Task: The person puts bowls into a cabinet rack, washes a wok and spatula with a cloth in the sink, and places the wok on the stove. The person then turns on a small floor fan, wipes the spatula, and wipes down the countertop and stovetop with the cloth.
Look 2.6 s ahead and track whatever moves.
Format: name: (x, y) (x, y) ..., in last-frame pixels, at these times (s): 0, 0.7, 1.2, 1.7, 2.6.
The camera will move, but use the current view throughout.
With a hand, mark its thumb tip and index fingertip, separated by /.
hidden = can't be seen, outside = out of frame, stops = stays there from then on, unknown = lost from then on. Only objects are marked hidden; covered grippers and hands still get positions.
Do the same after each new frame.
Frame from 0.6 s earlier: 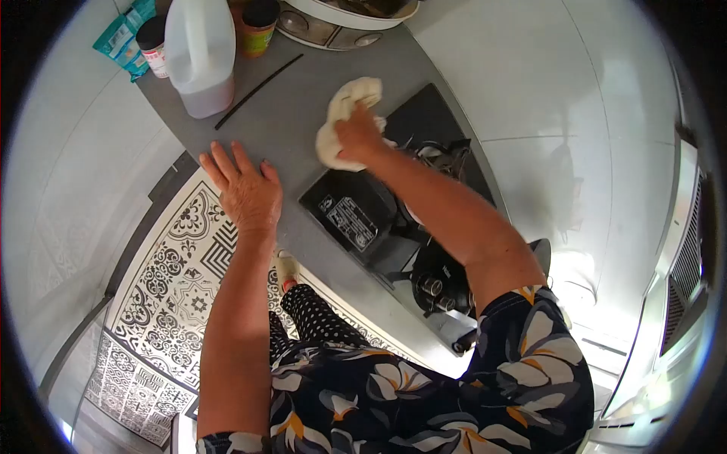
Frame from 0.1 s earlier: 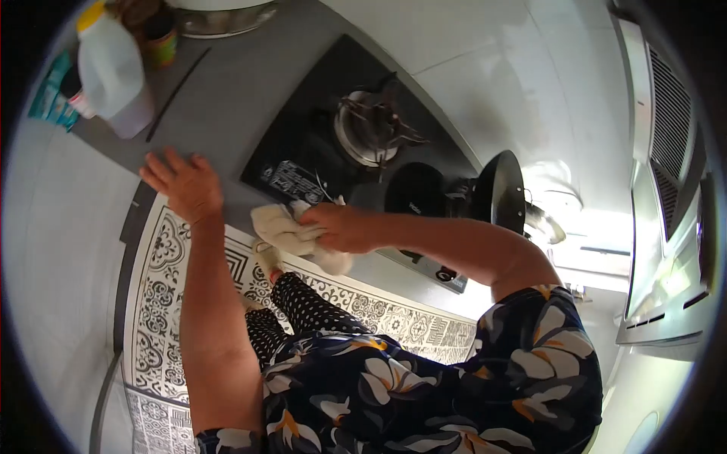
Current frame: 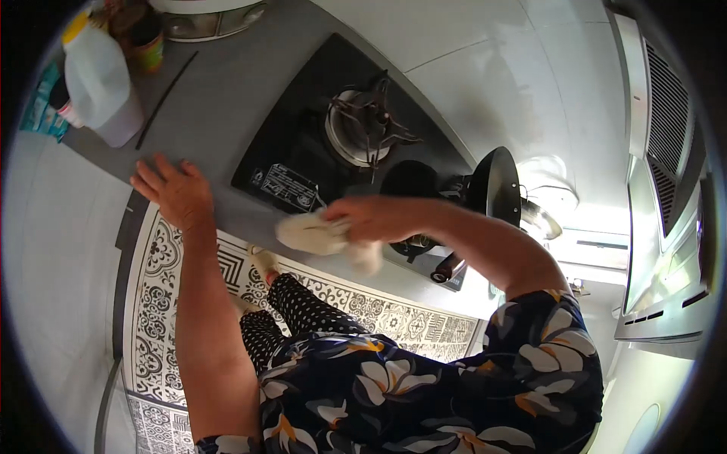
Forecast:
white cleaning cloth: (325, 236) (439, 153) (422, 151) (447, 136) (411, 164)
right hand: (355, 237)/(329, 218) (428, 144)/(432, 138) (433, 156)/(417, 137) (453, 135)/(455, 125) (407, 173)/(409, 163)

